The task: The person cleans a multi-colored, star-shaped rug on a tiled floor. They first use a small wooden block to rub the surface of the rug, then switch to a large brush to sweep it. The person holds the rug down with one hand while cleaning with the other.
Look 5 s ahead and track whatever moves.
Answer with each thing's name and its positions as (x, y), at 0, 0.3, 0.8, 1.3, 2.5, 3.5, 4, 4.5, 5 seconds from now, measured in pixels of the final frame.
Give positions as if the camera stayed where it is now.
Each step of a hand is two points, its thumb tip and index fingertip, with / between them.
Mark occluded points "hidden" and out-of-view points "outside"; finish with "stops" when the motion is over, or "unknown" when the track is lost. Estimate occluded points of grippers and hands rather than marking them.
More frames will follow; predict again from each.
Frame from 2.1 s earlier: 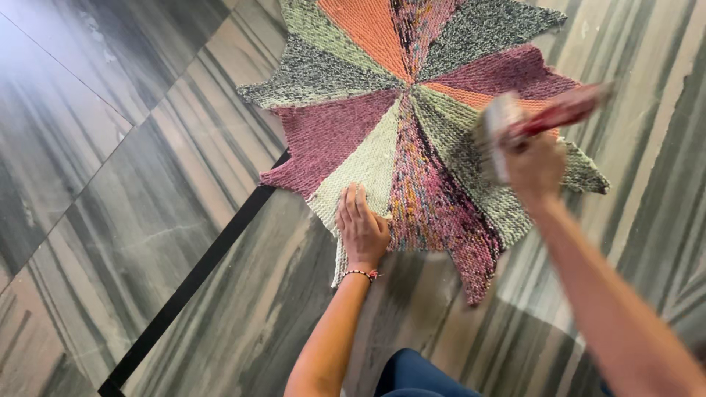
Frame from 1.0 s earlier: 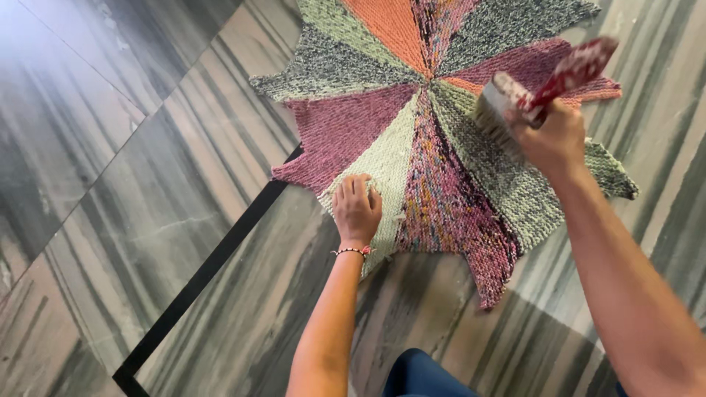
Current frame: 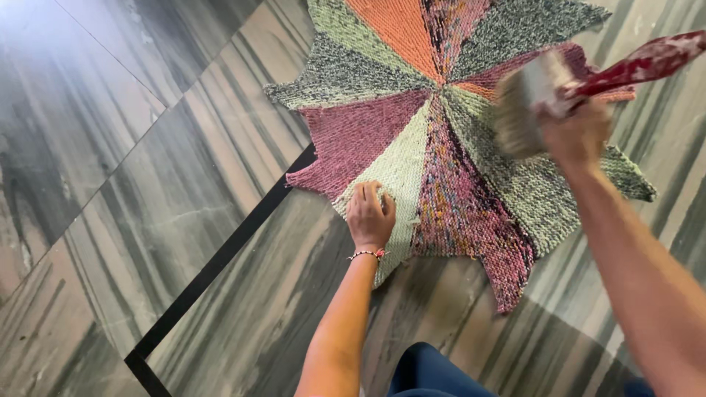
multi-colored star-shaped knitted rug: (439, 88) (434, 85) (441, 83) (442, 83) (453, 88) (440, 85) (442, 81) (446, 83) (461, 77)
large paintbrush with red handle: (563, 94) (509, 137) (477, 165) (488, 134) (556, 143) (553, 146) (557, 116) (518, 198) (608, 99)
left hand: (386, 195)/(377, 185) (382, 194)/(373, 184) (382, 193)/(376, 183) (383, 193)/(376, 183) (430, 214)/(420, 197) (382, 178)/(379, 168) (386, 187)/(381, 171) (386, 188)/(382, 170) (454, 211)/(444, 184)
right hand: (539, 107)/(557, 104) (496, 140)/(510, 124) (464, 176)/(469, 168) (478, 141)/(478, 128) (550, 137)/(554, 148) (549, 144)/(546, 152) (553, 107)/(554, 114) (521, 194)/(519, 201) (599, 97)/(616, 96)

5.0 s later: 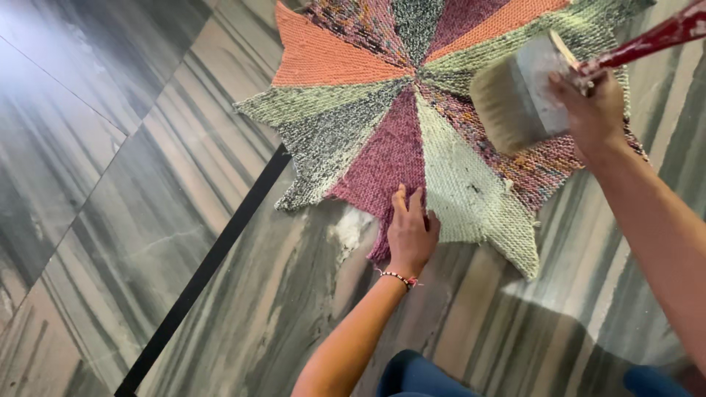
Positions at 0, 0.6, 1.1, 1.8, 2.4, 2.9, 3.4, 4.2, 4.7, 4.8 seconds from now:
multi-colored star-shaped knitted rug: (416, 77) (416, 75) (419, 74) (412, 80) (410, 80) (426, 76) (427, 76) (434, 87) stops
large paintbrush with red handle: (563, 82) (347, 183) (484, 65) (453, 79) (471, 122) (539, 112) (504, 148) (519, 166) (452, 156) (444, 146)
left hand: (430, 211)/(416, 185) (417, 243)/(413, 221) (414, 206)/(409, 186) (339, 165)/(329, 159) (331, 165)/(326, 162) (379, 187)/(365, 177) (393, 191)/(372, 178) (379, 197)/(373, 195) (382, 197)/(380, 189) (383, 198)/(382, 187)
right hand: (553, 81)/(570, 77) (341, 202)/(349, 180) (477, 70)/(489, 63) (449, 75)/(461, 69) (472, 123)/(478, 117) (541, 106)/(549, 115) (507, 146)/(517, 156) (509, 173)/(503, 169) (446, 179)/(455, 170) (437, 170)/(449, 158)

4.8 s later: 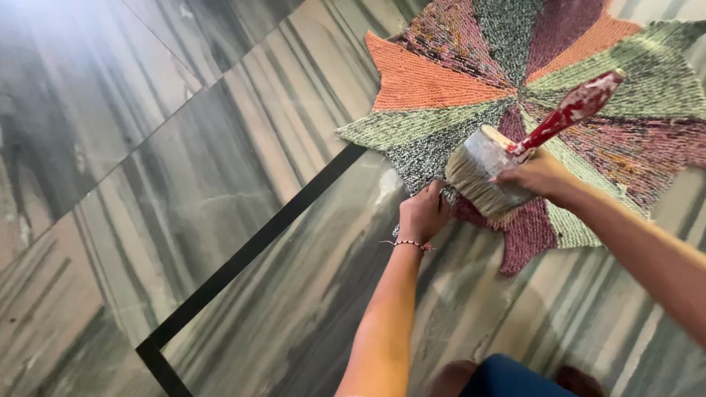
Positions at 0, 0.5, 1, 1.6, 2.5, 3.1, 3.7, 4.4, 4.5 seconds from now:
multi-colored star-shaped knitted rug: (521, 97) (510, 95) (507, 96) (510, 92) (512, 89) (505, 93) (509, 89) (512, 99) (510, 97)
large paintbrush with red handle: (507, 158) (505, 138) (459, 99) (480, 47) (469, 69) (484, 58) (400, 139) (526, 57) (487, 65)
left hand: (444, 197)/(444, 186) (439, 198)/(433, 186) (434, 204)/(431, 197) (433, 198)/(430, 190) (436, 198)/(433, 191) (431, 196)/(428, 191) (429, 198)/(423, 194) (431, 202)/(426, 201) (433, 202)/(430, 200)
right hand: (499, 179)/(508, 171) (488, 171)/(491, 157) (469, 110)/(480, 115) (470, 63)/(477, 69) (455, 87)/(467, 94) (474, 70)/(487, 75) (395, 156)/(399, 145) (505, 73)/(521, 67) (469, 83)/(482, 72)

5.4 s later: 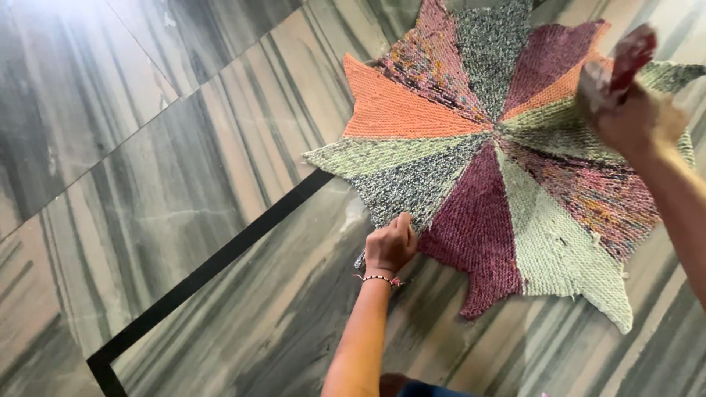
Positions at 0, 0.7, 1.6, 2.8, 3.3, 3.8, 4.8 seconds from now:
large paintbrush with red handle: (609, 83) (397, 151) (420, 126) (421, 137) (422, 136) (433, 98) (474, 126)
right hand: (589, 95)/(609, 99) (390, 166)/(392, 163) (432, 138)/(442, 141) (419, 153)/(425, 158) (411, 153)/(420, 140) (420, 105)/(446, 84) (473, 116)/(468, 108)

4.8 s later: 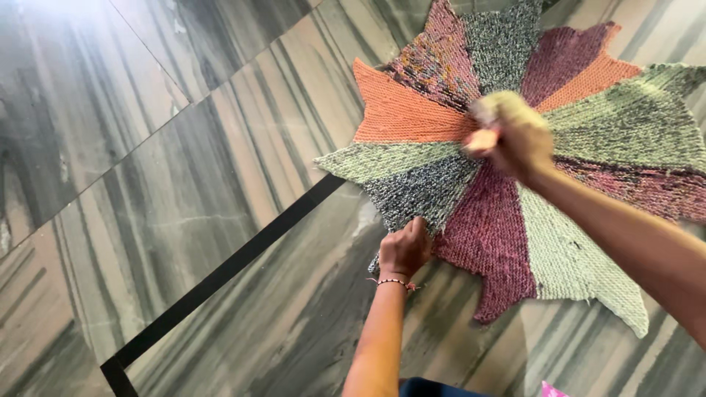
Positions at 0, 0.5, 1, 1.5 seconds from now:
large paintbrush with red handle: (490, 124) (371, 198) (534, 178) (553, 160)
left hand: (424, 230)/(418, 232) (423, 232)/(415, 235) (421, 236)/(418, 231) (469, 263)/(462, 252)
right hand: (489, 113)/(483, 105) (359, 194)/(365, 198) (534, 170)/(517, 173) (553, 144)/(540, 153)

